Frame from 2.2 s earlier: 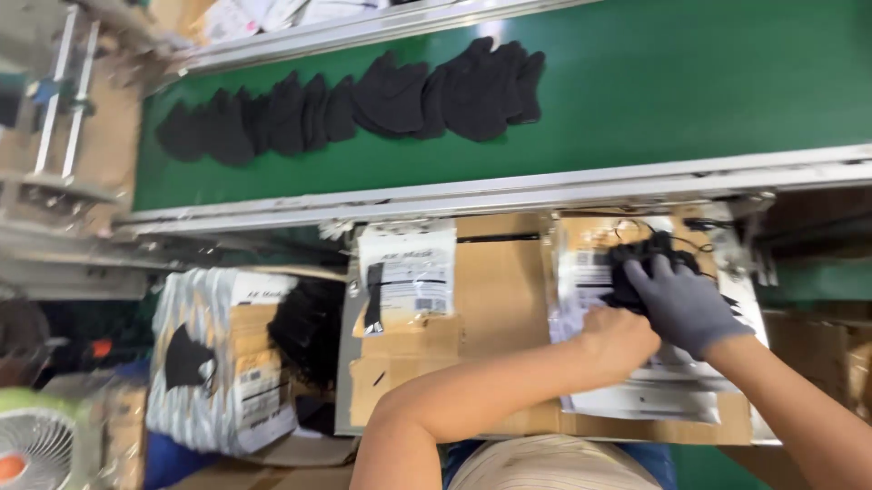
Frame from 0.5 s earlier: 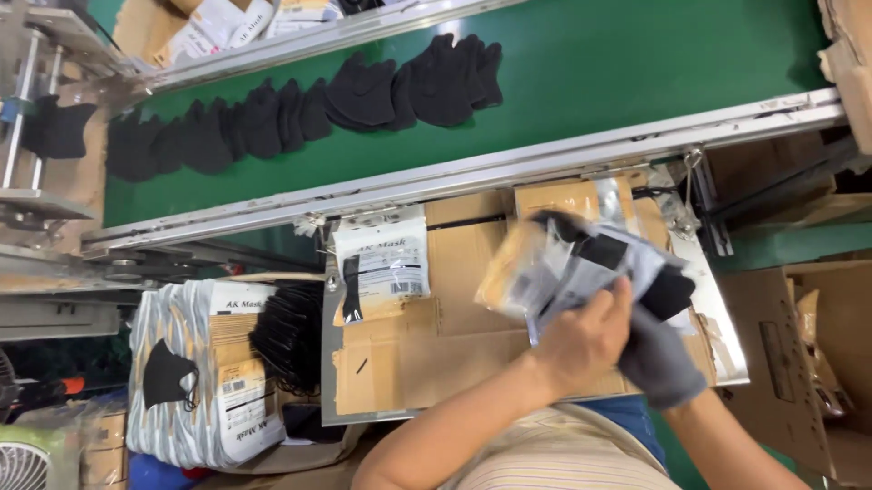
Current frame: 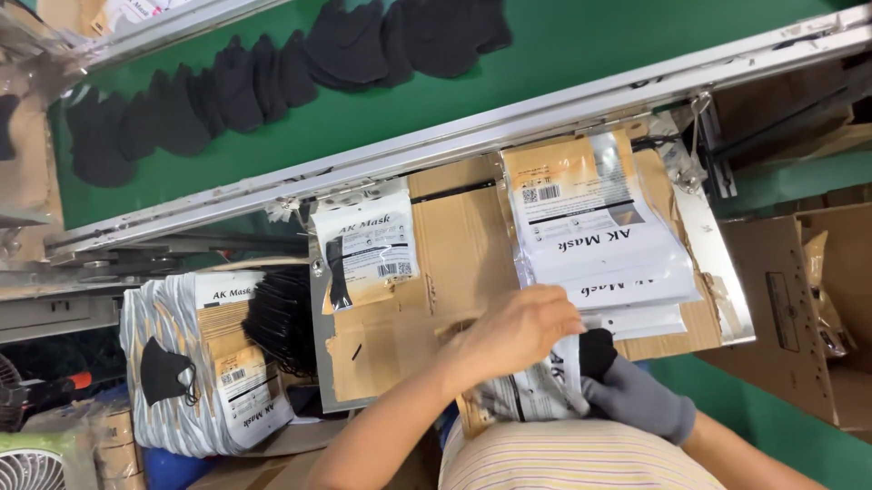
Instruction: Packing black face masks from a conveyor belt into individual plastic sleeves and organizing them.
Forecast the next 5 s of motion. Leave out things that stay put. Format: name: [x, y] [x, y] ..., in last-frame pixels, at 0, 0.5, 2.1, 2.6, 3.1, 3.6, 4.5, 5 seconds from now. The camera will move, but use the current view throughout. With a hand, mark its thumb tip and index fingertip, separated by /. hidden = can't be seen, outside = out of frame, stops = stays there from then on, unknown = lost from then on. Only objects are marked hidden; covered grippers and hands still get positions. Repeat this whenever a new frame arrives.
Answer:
AK Mask plastic sleeve: [525, 381] [581, 332] [438, 254] stops
stack of black face masks: [375, 44] [375, 44] [472, 45] [536, 46] [565, 95] [596, 204] [624, 217] [657, 269]
AK Mask plastic sleeve: [586, 218] [586, 218] [586, 218] [586, 218] [586, 218] [586, 218] [581, 238] [566, 227]
left hand: [587, 327]/[587, 313] [574, 278]/[570, 274] [397, 106]/[380, 61] [531, 78]/[536, 28] [574, 127]/[559, 86] [589, 260]/[573, 148] [598, 280]/[601, 274] [601, 244]/[603, 233]
right hand: [578, 386]/[559, 358] [592, 297]/[602, 272] [724, 46]/[734, 62] [584, 38]/[610, 15] [582, 165]/[607, 76] [590, 243]/[601, 154] [632, 245]/[622, 200] [675, 275]/[661, 243]

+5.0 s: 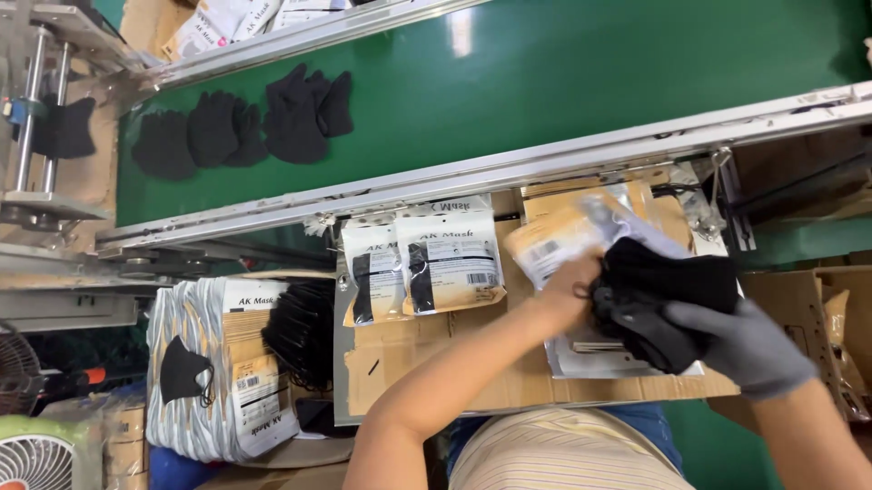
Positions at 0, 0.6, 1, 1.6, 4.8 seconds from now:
stack of black face masks: [664, 299] [650, 309] [633, 378] hidden hidden
AK Mask plastic sleeve: [572, 245] [551, 272] [566, 411] [567, 337] [397, 264]
left hand: [611, 271]/[614, 260] [619, 313]/[625, 271] [608, 360]/[614, 337] [580, 291]/[564, 289] [296, 357]/[300, 356]
right hand: [682, 308]/[670, 276] [629, 322]/[624, 291] [610, 413]/[600, 386] [603, 280]/[601, 268] unknown

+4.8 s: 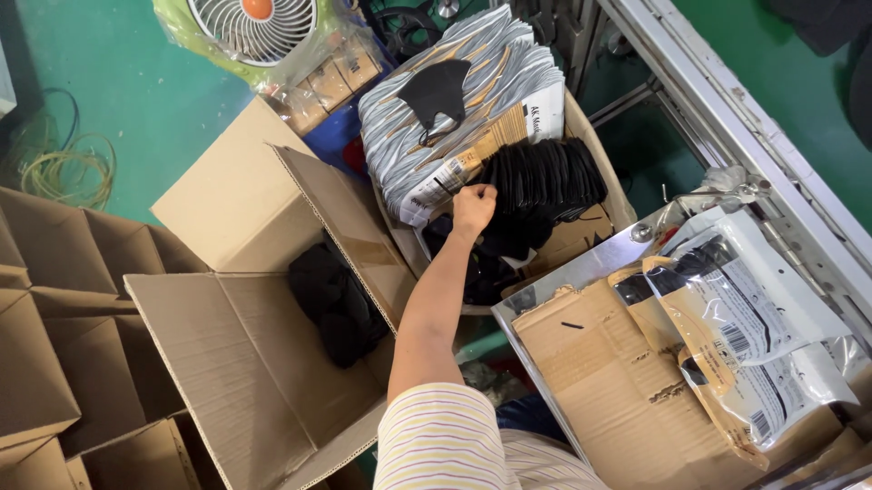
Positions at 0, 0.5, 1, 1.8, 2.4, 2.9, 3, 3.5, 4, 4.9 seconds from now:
small bunch of black masks: [488, 191] [473, 143] outside outside hidden hidden hidden hidden hidden hidden
stack of black face masks: [838, 34] [838, 34] [838, 34] outside outside outside outside outside outside outside
left hand: [492, 187]/[490, 187] [468, 156]/[460, 139] outside outside outside outside outside outside outside outside

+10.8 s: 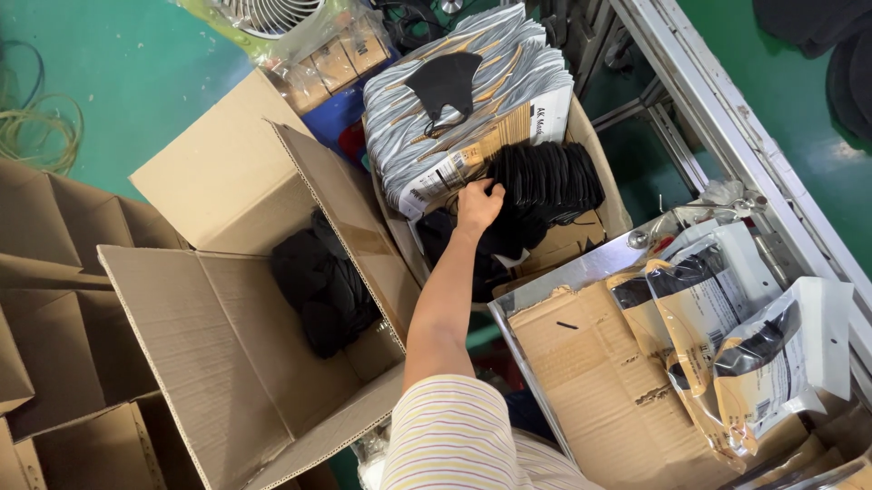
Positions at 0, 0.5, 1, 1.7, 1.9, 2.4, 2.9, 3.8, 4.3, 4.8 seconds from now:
small bunch of black masks: [496, 177] [493, 172] [638, 35] outside outside outside hidden hidden hidden hidden
stack of black face masks: [824, 41] [824, 41] [824, 41] outside outside outside outside outside outside outside
left hand: [500, 185]/[491, 178] [493, 179]/[486, 168] [623, 63]/[610, 36] outside outside outside outside outside outside outside

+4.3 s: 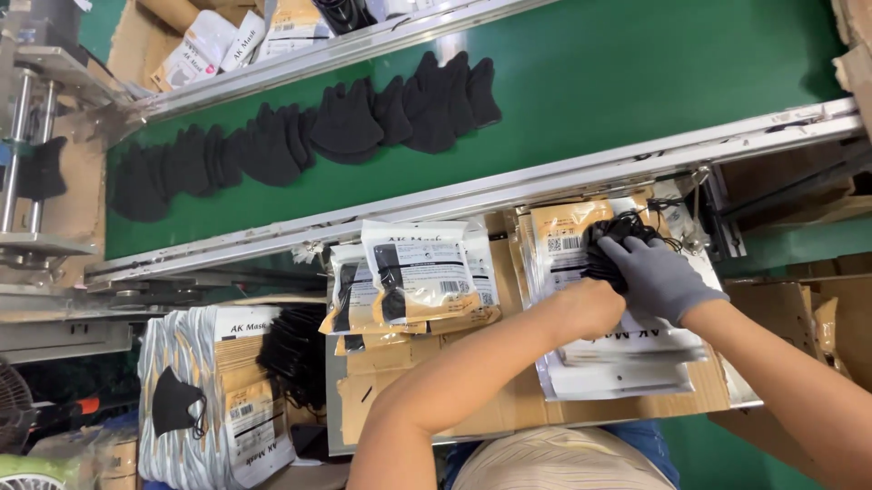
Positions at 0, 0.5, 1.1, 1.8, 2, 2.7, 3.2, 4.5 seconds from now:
stack of black face masks: [620, 248] [700, 243] [661, 320] [626, 404] hidden hidden hidden hidden
AK Mask plastic sleeve: [583, 269] [591, 264] [567, 280] [562, 431] [532, 405] [427, 371] [359, 289] [360, 303]
stack of black face masks: [375, 117] [375, 117] [375, 117] [375, 117] [375, 117] [375, 117] [375, 117] [511, 74]
left hand: [588, 324]/[593, 321] [621, 322]/[615, 315] [629, 309]/[628, 302] [599, 393]/[595, 387] [578, 383]/[586, 379] [414, 314]/[417, 310] [389, 289]/[367, 253] [464, 151]/[452, 106]
right hand: [618, 295]/[603, 239] [693, 272]/[695, 222] [652, 317]/[647, 297] [593, 434]/[586, 408] [581, 413]/[578, 364] [500, 354]/[498, 345] [459, 298]/[427, 278] [559, 82]/[583, 52]

